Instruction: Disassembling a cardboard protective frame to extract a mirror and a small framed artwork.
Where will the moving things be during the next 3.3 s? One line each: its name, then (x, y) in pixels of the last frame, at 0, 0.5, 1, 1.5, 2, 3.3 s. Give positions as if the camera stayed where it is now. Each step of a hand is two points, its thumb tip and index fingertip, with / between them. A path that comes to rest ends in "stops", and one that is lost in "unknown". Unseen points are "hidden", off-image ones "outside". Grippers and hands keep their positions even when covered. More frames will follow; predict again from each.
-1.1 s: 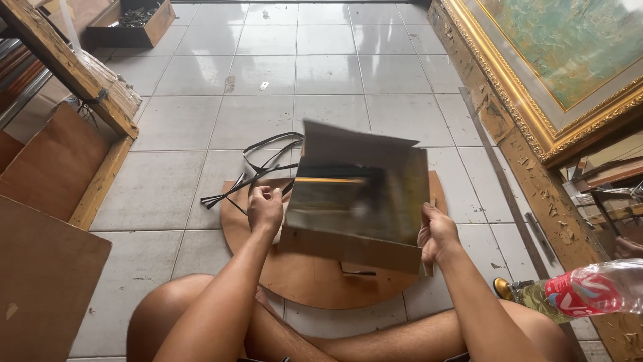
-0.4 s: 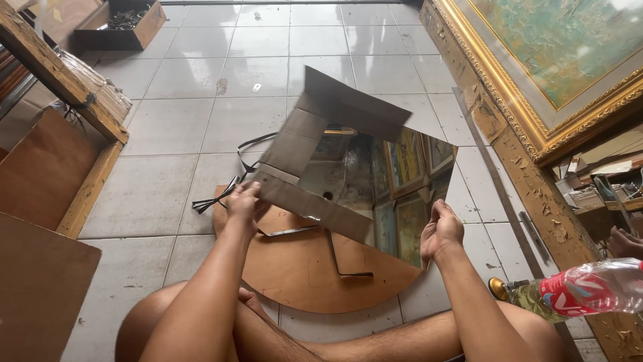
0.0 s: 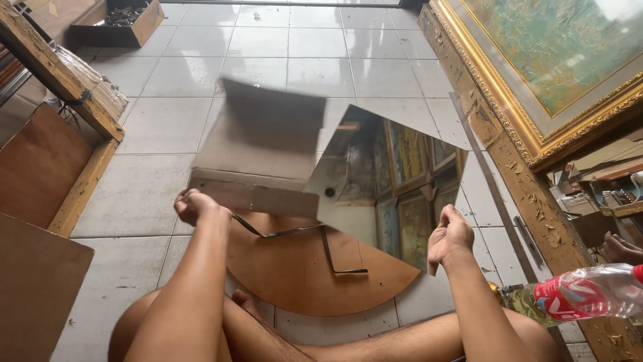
square mirror: (387, 186) (428, 169) (439, 160) (385, 170) (334, 204) (332, 220)
folded cardboard cover: (261, 151) (306, 162) (324, 177) (261, 47) (238, 28) (238, 28)
long knotted black strap: (286, 232) (286, 232) (286, 232) (259, 146) (243, 152) (243, 152)
looped black strap: (259, 159) (259, 159) (259, 159) (225, 54) (204, 43) (204, 43)
left hand: (194, 194)/(190, 188) (268, 204)/(257, 208) (346, 278)/(372, 261) (269, 154)/(254, 144) (274, 176)/(278, 191) (276, 210)/(270, 212)
right hand: (452, 211)/(452, 208) (478, 220)/(479, 220) (479, 210)/(475, 217) (446, 207)/(444, 207) (403, 205)/(401, 205) (383, 212)/(389, 209)

